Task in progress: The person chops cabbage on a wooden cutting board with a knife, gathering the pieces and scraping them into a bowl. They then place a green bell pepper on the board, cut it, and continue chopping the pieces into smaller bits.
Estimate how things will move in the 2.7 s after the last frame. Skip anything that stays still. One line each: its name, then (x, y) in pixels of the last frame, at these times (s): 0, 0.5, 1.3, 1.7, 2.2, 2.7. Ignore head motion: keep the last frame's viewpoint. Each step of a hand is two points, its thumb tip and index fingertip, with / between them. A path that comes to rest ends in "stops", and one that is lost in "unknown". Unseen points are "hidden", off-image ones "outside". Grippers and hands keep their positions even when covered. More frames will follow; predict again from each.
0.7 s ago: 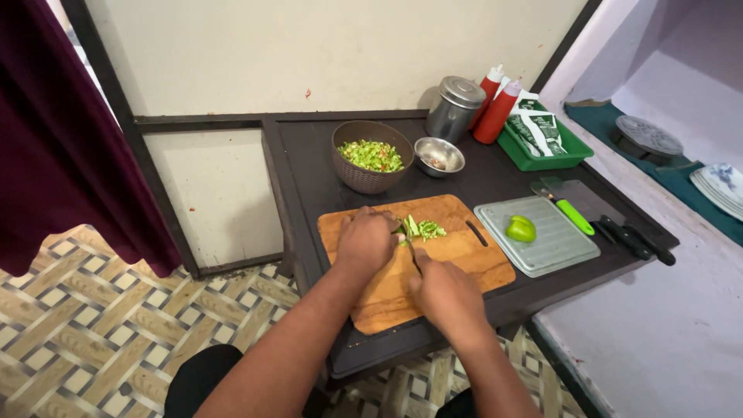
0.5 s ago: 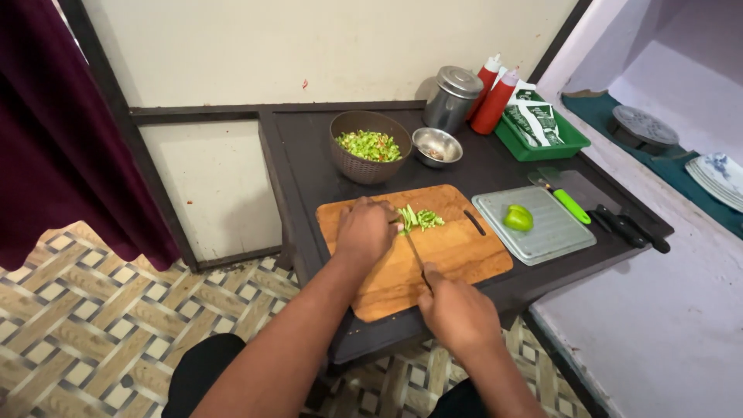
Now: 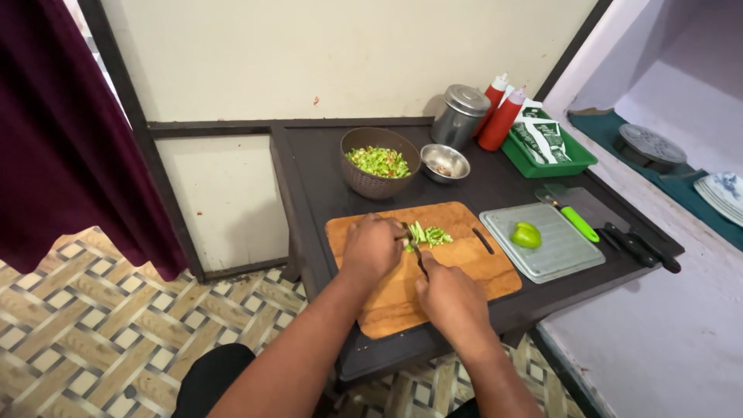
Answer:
black-handled knife: (419, 255) (419, 276) (445, 260) (449, 263) (434, 260) (430, 259)
left hand: (403, 242)/(406, 237) (401, 242)/(400, 240) (398, 246)/(416, 223) (401, 255)/(405, 243) (411, 253)/(409, 240) (415, 252)/(417, 239)
right hand: (422, 277)/(425, 256) (426, 310)/(430, 293) (451, 288)/(454, 262) (453, 288)/(460, 264) (439, 288)/(447, 264) (433, 288)/(441, 261)

